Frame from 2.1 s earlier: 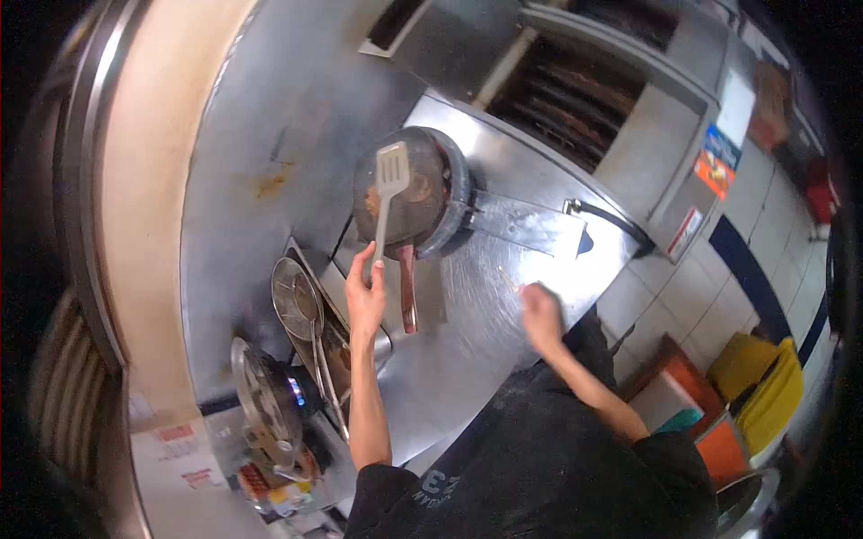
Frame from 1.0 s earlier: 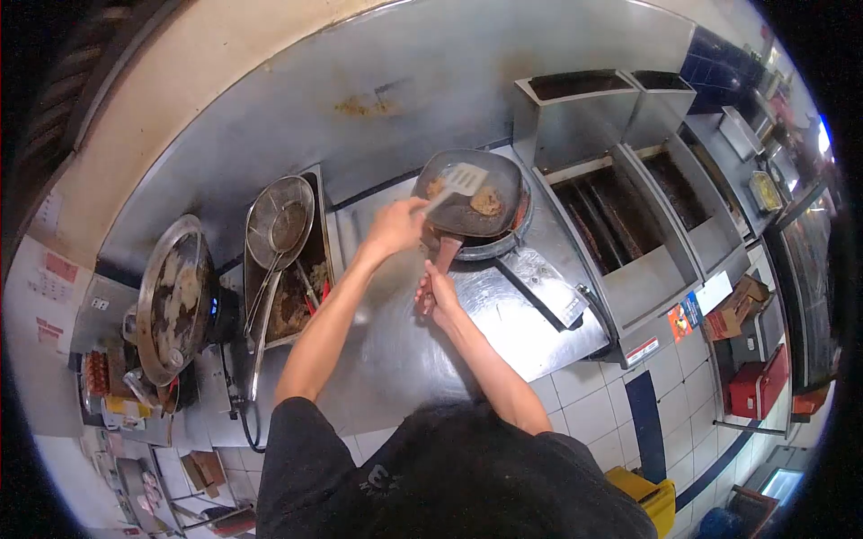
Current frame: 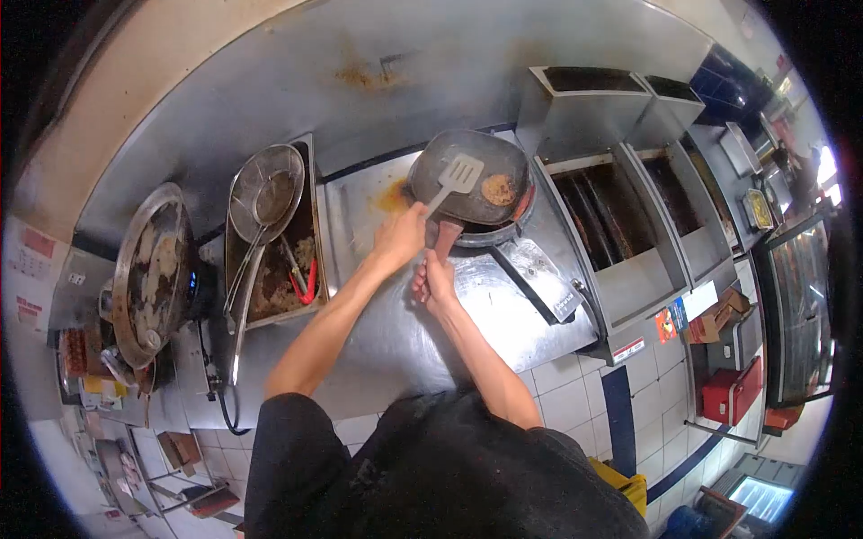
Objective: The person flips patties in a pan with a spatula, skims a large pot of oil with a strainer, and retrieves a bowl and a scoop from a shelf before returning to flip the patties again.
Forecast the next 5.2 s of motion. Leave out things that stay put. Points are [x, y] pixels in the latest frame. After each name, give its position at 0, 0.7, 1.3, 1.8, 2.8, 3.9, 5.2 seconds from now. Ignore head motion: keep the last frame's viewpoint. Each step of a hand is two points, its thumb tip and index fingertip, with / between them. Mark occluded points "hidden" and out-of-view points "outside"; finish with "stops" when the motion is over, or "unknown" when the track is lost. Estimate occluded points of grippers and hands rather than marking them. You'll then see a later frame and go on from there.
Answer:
slotted grey spatula: [449, 186] [470, 199] [392, 194] [444, 174] [448, 168] [436, 193] [464, 176]
round browned patty: [450, 174] [450, 174] [450, 174] [473, 154] [464, 156] hidden hidden
left hand: [422, 217]/[422, 208] [443, 216]/[444, 209] [373, 196]/[378, 187] [415, 194]/[418, 180] [423, 178]/[419, 181] [404, 215]/[404, 208] [410, 226]/[416, 205]

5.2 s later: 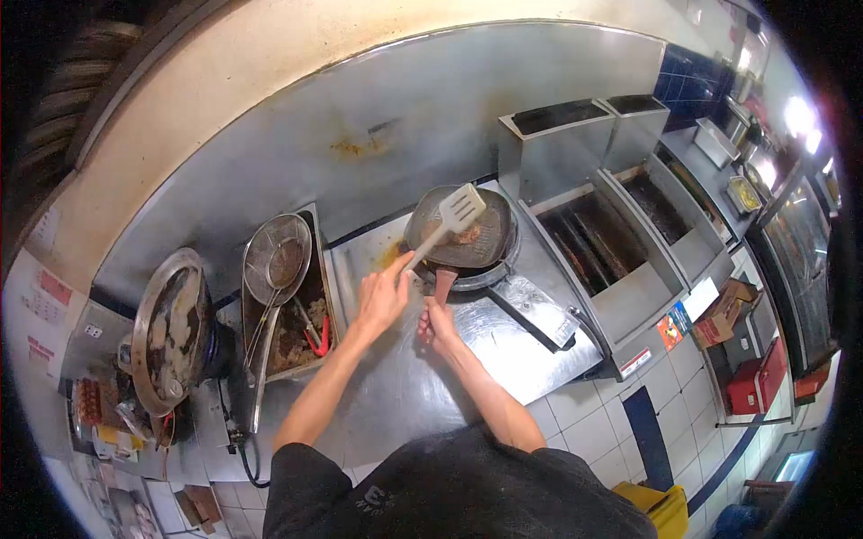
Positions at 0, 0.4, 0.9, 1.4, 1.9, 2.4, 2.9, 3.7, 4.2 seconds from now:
slotted grey spatula: [446, 225] [463, 245] [462, 240] [468, 246] [460, 247] [430, 240] [461, 245] [429, 232] [450, 233]
left hand: [406, 273]/[409, 255] [435, 266]/[435, 257] [428, 262]/[429, 255] [437, 271]/[439, 260] [428, 268]/[430, 258] [407, 267]/[406, 260] [434, 255]/[435, 249] [398, 247]/[401, 245] [423, 253]/[422, 247]

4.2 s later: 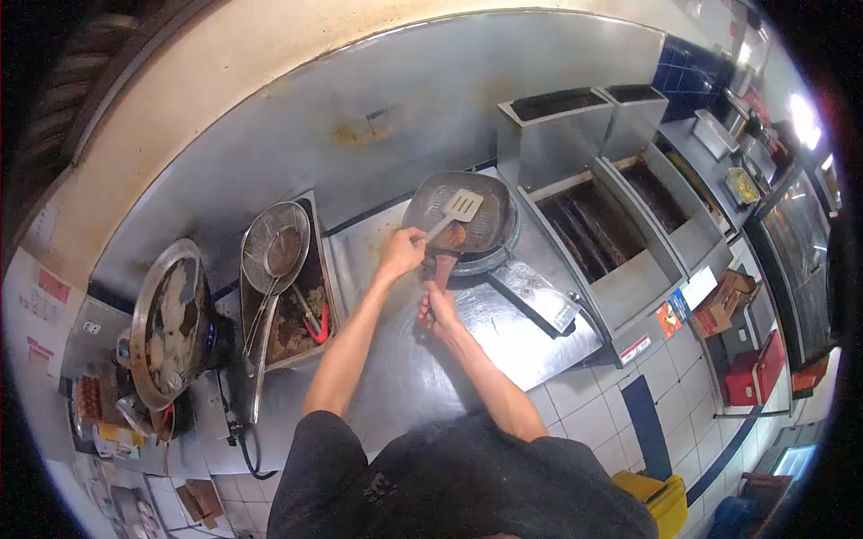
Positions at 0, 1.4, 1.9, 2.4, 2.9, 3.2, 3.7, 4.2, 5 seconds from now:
slotted grey spatula: [450, 217] [448, 208] [422, 217] [428, 202] [460, 215] [457, 213] [427, 209] [434, 237] [468, 214]
left hand: [423, 237]/[422, 231] [422, 225]/[421, 221] [399, 226]/[396, 222] [406, 215]/[406, 210] [440, 231]/[440, 229] [435, 226]/[437, 222] [412, 222]/[411, 219] [401, 247]/[405, 242] [443, 229]/[443, 222]

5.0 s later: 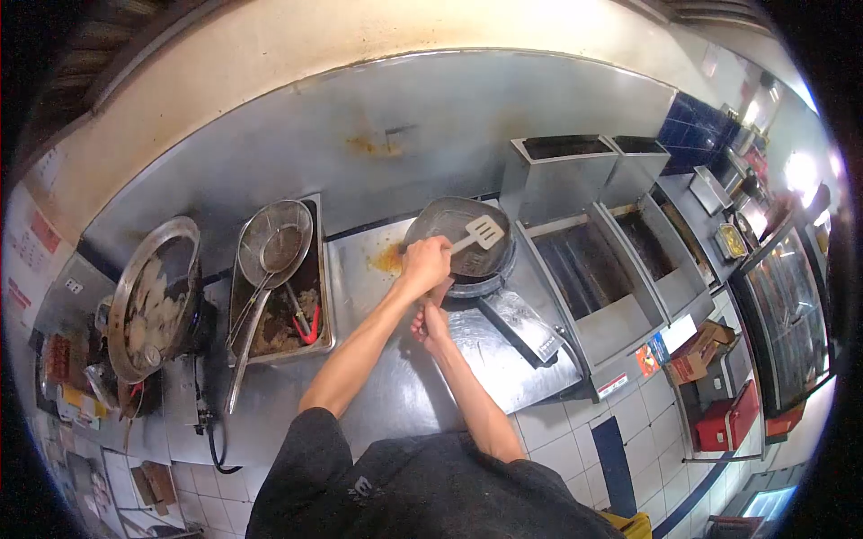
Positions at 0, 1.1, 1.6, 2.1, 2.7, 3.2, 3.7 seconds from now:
slotted grey spatula: [472, 239] [434, 248] [423, 259] [423, 259] hidden hidden hidden
left hand: [448, 248]/[450, 242] [413, 269]/[411, 263] [360, 473]/[360, 468] [206, 516]/[207, 503] [243, 516]/[246, 516] [233, 530]/[240, 531] [193, 486]/[197, 488]
right hand: [423, 295]/[423, 307] [465, 332]/[456, 340] [460, 423]/[459, 432] [209, 523]/[217, 524] [138, 386]/[134, 379] [188, 437]/[194, 439] [190, 450]/[200, 454]

